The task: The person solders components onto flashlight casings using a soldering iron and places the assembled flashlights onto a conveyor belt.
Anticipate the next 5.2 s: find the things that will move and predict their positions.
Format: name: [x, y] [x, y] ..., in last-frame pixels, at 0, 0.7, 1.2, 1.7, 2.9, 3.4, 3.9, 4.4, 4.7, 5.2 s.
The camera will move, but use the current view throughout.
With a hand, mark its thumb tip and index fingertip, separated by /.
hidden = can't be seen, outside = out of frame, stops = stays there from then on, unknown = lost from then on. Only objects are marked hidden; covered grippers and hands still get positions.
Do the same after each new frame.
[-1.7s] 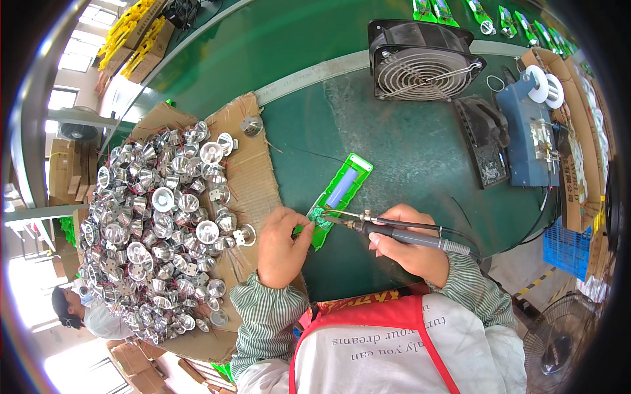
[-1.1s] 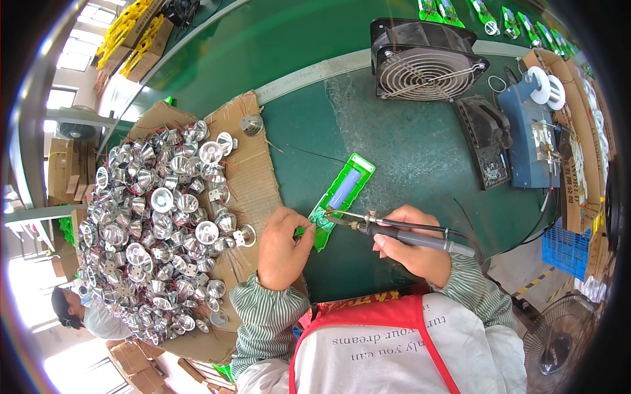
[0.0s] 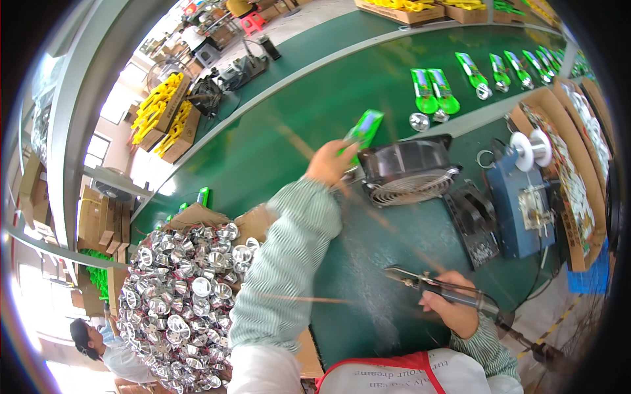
soldering iron: [440, 290] [442, 270] [443, 278] [449, 301] [398, 331] [390, 325] [402, 327] [405, 328] [398, 327] [388, 325]
green flashlight casing: [360, 136] [400, 105] stops
green flashlight casing: hidden hidden [245, 176] [345, 299] stops
silver reflector cup: [349, 174] [426, 119] stops
left hand: [356, 152]/[353, 146] [212, 192]/[207, 190] [249, 173]/[244, 149] [348, 291]/[347, 262] [322, 321]/[321, 319] [322, 321]/[321, 320] [323, 321]/[321, 319] [321, 327]/[322, 321] [320, 322]/[318, 319] [320, 322]/[317, 318]
right hand: [426, 296]/[430, 289] [435, 274]/[442, 267] [431, 281]/[438, 274] [436, 305]/[440, 294] [379, 337]/[380, 329] [372, 331]/[375, 322] [386, 332]/[389, 326] [389, 332]/[392, 324] [382, 332]/[385, 323] [370, 331]/[372, 323]

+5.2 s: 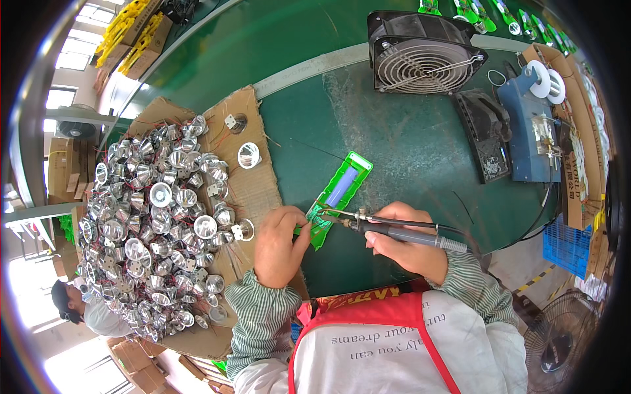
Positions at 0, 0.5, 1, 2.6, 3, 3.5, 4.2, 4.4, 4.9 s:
soldering iron: [394, 231] [411, 234] [437, 220] [455, 182] [467, 205] [465, 227] [434, 241] [422, 236] [404, 228]
green flashlight casing: [337, 195] [340, 197] [316, 145] outside stops
green flashlight casing: hidden hidden hidden [200, 59] [342, 185] stops
silver reflector cup: [248, 155] [248, 155] [248, 155] [248, 155] [248, 155] [248, 157] [295, 216] [305, 244] hidden
left hand: [305, 229]/[301, 224] [307, 229]/[302, 224] [295, 199]/[279, 178] [200, 68]/[193, 51] [354, 183]/[354, 136] [239, 171]/[231, 168] [295, 224]/[287, 202] [309, 228]/[307, 226] [315, 229]/[312, 228]
right hand: [372, 239]/[374, 228] [390, 238]/[394, 228] [418, 221]/[421, 213] [441, 186]/[448, 178] [449, 207]/[453, 197] [446, 225]/[450, 215] [413, 244]/[415, 235] [401, 242]/[404, 230] [386, 233]/[388, 224]

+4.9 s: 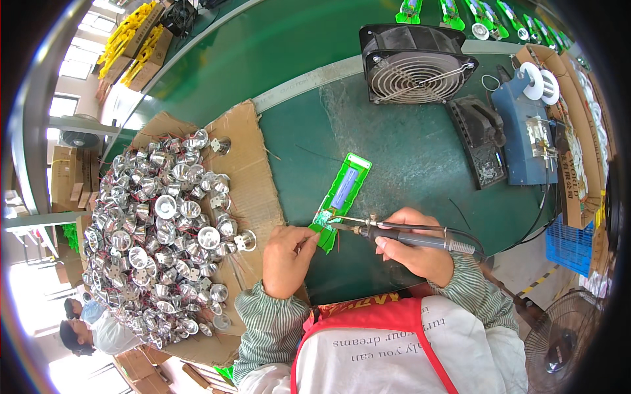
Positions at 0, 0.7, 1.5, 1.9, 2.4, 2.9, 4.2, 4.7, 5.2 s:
soldering iron: [400, 236] [414, 240] [399, 234] [426, 233] [448, 219] [456, 195] [463, 192] [469, 223] [469, 236]
green flashlight casing: [340, 200] [342, 200] [342, 198] [342, 199] [300, 120] [406, 11] stops
green flashlight casing: hidden hidden hidden hidden [165, 111] [165, 111] [276, 112] [347, 204] [347, 204]
left hand: [315, 239]/[312, 238] [314, 239]/[311, 237] [316, 232]/[314, 229] [319, 235]/[313, 229] [279, 162]/[269, 149] [345, 28]/[342, 17] [292, 103]/[290, 73] [263, 179]/[246, 164] [230, 196]/[225, 196]
right hand: [382, 242]/[385, 233] [394, 244]/[397, 236] [380, 240]/[382, 229] [407, 235]/[409, 227] [423, 220]/[425, 214] [444, 198]/[450, 191] [450, 195]/[459, 186] [455, 223]/[460, 211] [451, 234]/[455, 222]

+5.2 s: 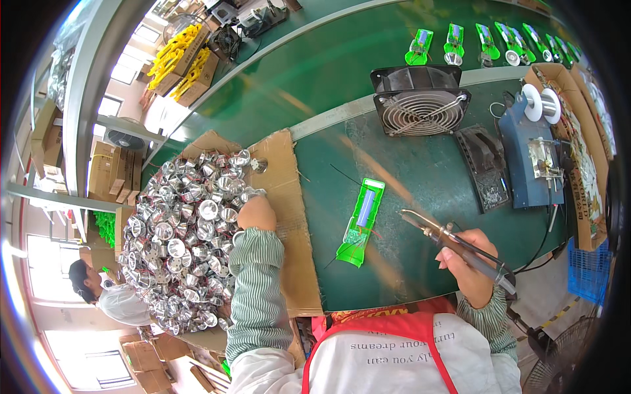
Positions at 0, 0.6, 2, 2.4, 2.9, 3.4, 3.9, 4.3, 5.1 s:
soldering iron: [464, 253] [446, 262] [416, 254] [413, 253] [423, 251] [418, 252] [413, 249] [410, 249] [442, 238]
silver reflector cup: [252, 195] [296, 224] hidden hidden hidden hidden hidden hidden hidden
left hand: [265, 209]/[261, 208] [283, 240]/[282, 236] [342, 252]/[340, 245] [347, 251]/[345, 249] [348, 250]/[347, 249] [345, 248]/[342, 249] [345, 249]/[343, 249] [346, 251]/[344, 249] [358, 265]/[346, 248]
right hand: [447, 251]/[453, 241] [427, 262]/[432, 252] [404, 261]/[406, 254] [402, 260]/[405, 251] [410, 257]/[412, 252] [402, 256]/[406, 250] [397, 257]/[402, 249] [396, 256]/[400, 248] [429, 242]/[433, 234]

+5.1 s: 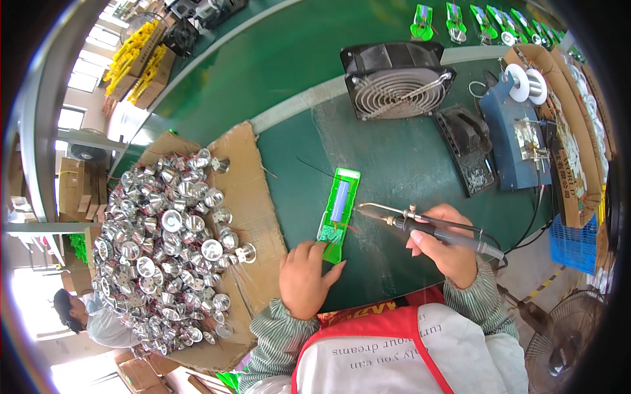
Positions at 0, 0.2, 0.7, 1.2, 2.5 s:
soldering iron: [434, 232] [443, 230] [461, 199] [547, 194] [542, 194]
green flashlight casing: [338, 213] [293, 176] [373, 30] stops
left hand: [339, 263]/[324, 247] [290, 219]/[277, 201] [338, 53]/[335, 47] [256, 182]/[249, 154] [229, 238]/[215, 213]
right hand: [417, 235]/[420, 225] [420, 230]/[422, 221] [441, 207]/[446, 201] [523, 193]/[527, 188] [595, 210]/[596, 193]

